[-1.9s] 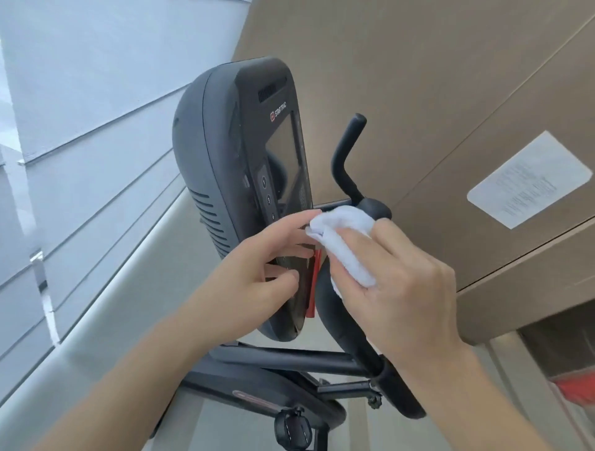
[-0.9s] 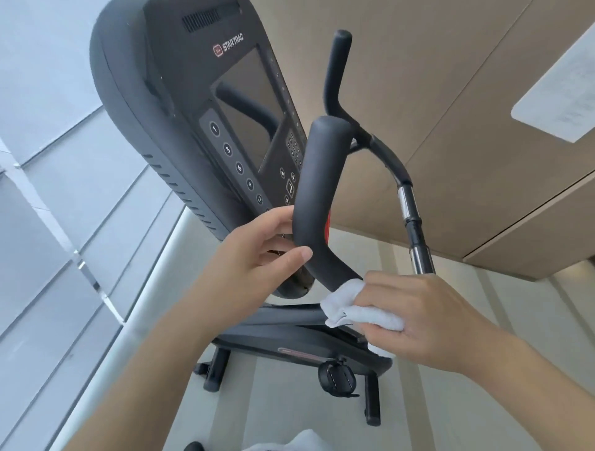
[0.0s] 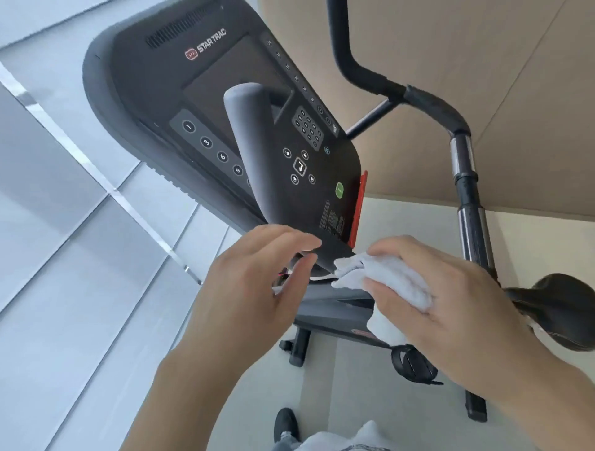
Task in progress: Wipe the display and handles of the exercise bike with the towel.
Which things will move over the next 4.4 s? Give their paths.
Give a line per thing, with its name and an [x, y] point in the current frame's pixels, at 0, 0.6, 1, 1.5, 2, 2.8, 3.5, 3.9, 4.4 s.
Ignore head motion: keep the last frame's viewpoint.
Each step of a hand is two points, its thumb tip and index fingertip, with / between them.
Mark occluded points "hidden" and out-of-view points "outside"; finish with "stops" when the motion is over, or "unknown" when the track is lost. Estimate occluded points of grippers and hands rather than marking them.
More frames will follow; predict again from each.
white towel: [386, 284] [363, 289] [365, 277] [362, 269] [370, 271] [368, 249] [363, 267] [366, 260] [350, 294]
left hand: [304, 255]/[314, 245] [322, 265]/[335, 248] [328, 266]/[334, 255] [327, 266]/[332, 255] [324, 265]/[336, 252] [319, 270]/[341, 252] [327, 275]/[330, 253] [330, 259]/[328, 247] [320, 257]/[323, 247]
right hand: [373, 285]/[365, 266] [374, 282]/[358, 270] [369, 273]/[362, 288] [365, 253]/[367, 292] [371, 217]/[400, 263] [363, 248]/[365, 250] [348, 265]/[366, 267] [365, 248]/[382, 260] [348, 287]/[357, 291]

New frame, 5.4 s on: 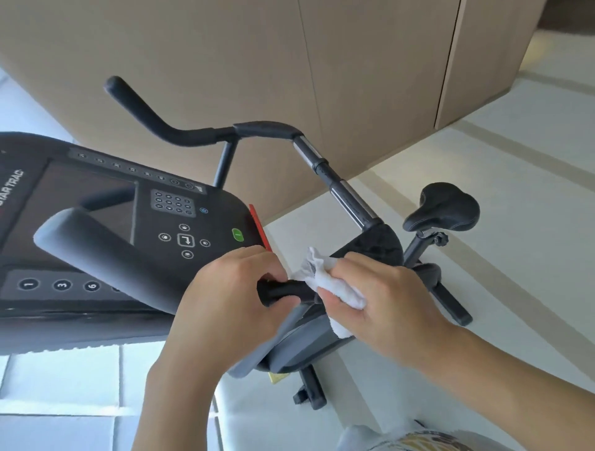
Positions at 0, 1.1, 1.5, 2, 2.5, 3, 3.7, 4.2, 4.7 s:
white towel: [333, 286] [359, 278] [348, 270] [332, 268] [325, 258] [315, 258] [330, 260] [336, 253] [380, 256]
left hand: [294, 298]/[283, 290] [307, 296]/[300, 279] [308, 295]/[301, 277] [310, 297]/[309, 276] [307, 292]/[313, 275] [307, 291]/[308, 276] [325, 285]/[319, 271] [355, 294]/[327, 266] [366, 296]/[326, 267]
right hand: [327, 277]/[340, 289] [354, 277]/[354, 272] [341, 260]/[359, 272] [322, 256]/[341, 269] [310, 250]/[339, 258] [301, 250]/[326, 259] [316, 250]/[339, 261] [325, 242]/[346, 254] [372, 247]/[394, 258]

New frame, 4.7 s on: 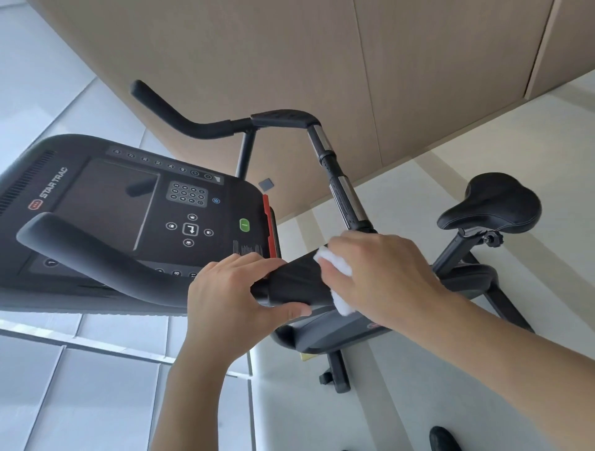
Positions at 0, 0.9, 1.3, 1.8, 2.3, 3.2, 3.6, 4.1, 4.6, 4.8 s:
white towel: [336, 268] [287, 268] [338, 269] [347, 277] [317, 254] [364, 252] [346, 231] [355, 214] [368, 242] [365, 221]
left hand: [312, 307]/[287, 271] [307, 304]/[275, 292] [312, 305]/[286, 272] [314, 291]/[287, 269] [300, 273]/[286, 270] [282, 252]/[279, 274] stops
right hand: [328, 257]/[352, 272] [273, 258]/[293, 269] [333, 260]/[356, 272] [339, 274]/[353, 275] [306, 242]/[335, 255] [357, 243]/[375, 257] [344, 224]/[367, 237] [352, 206]/[377, 225] [366, 235]/[387, 252] [362, 208]/[376, 229]

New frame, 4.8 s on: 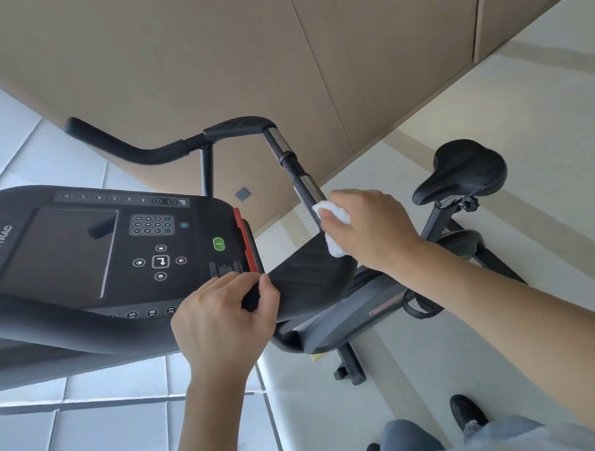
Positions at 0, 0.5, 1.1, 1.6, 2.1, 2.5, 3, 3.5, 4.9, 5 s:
white towel: [332, 219] [317, 271] [270, 312] [264, 322] [343, 254] [337, 266] [350, 227] [310, 241] [242, 281] [249, 274]
left hand: [253, 272]/[258, 295] [265, 283]/[267, 298] [231, 304]/[233, 321] [243, 305]/[265, 292] [286, 272]/[292, 266] [279, 262]/[298, 258] [264, 278]/[279, 268] [225, 295]/[238, 302] [220, 304]/[235, 310] [219, 303]/[235, 307]
right hand: [326, 207]/[344, 226] [306, 255]/[315, 259] [267, 304]/[282, 316] [259, 306]/[272, 339] [343, 233]/[362, 263] [337, 237]/[347, 262] [345, 212]/[361, 233] [296, 235]/[324, 240] [221, 277]/[257, 271] [231, 267]/[269, 263]

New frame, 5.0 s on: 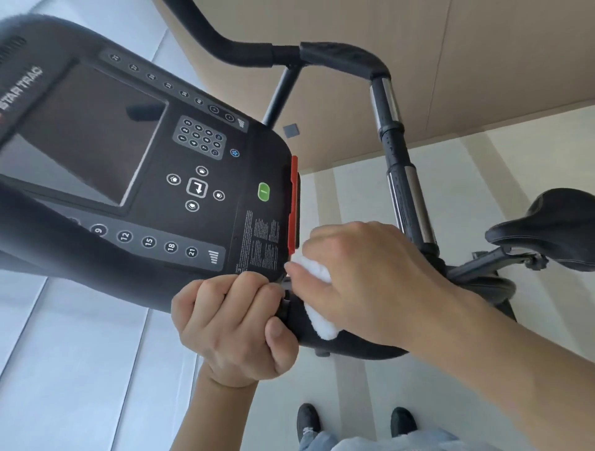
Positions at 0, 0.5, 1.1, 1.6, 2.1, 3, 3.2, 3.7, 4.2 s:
white towel: [314, 281] [347, 323] [387, 332] [406, 314] [412, 256] [405, 214] [403, 213] [414, 207] [437, 213]
left hand: [266, 304]/[273, 298] [261, 301]/[273, 296] [276, 308]/[276, 319] [334, 282]/[325, 310] [332, 256]/[327, 286] [367, 260]/[380, 297] [370, 258]/[389, 290] [385, 252]/[399, 286] [411, 238]/[407, 269]
right hand: [295, 259]/[347, 280] [335, 309]/[365, 332] [374, 303]/[394, 338] [386, 290]/[421, 322] [391, 243]/[420, 255] [386, 206]/[420, 206] [388, 208]/[415, 209] [398, 196]/[412, 200] [434, 207]/[434, 214]

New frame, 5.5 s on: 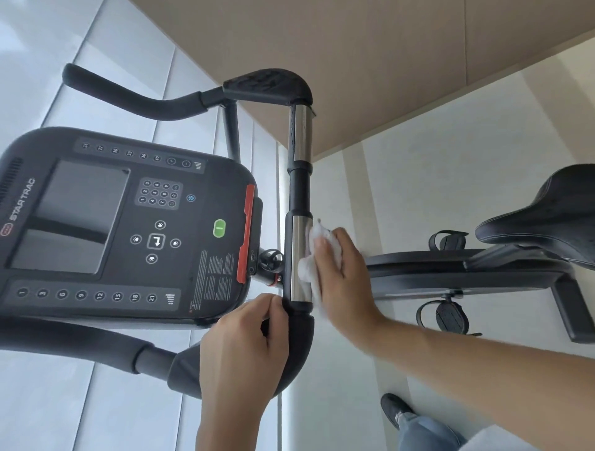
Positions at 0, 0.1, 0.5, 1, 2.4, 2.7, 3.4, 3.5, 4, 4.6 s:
white towel: [318, 259] [320, 297] [312, 250] [291, 229] [264, 261] [267, 267] [283, 282] [284, 245] [291, 230] [280, 180]
left hand: [270, 304]/[270, 332] [270, 304]/[267, 332] [267, 303]/[264, 334] [271, 319]/[277, 329] [248, 358]/[183, 382] [234, 354]/[191, 380] [241, 301]/[251, 307] [243, 302]/[255, 300] [272, 252]/[279, 239] [275, 259]/[278, 258]
right hand: [317, 235]/[319, 262] [318, 276]/[320, 302] [312, 237]/[318, 254] [277, 227]/[287, 225] [255, 267]/[274, 269] [262, 268]/[259, 273] [264, 282]/[274, 275] [263, 241]/[274, 233] [275, 236]/[284, 229] [269, 179]/[289, 184]

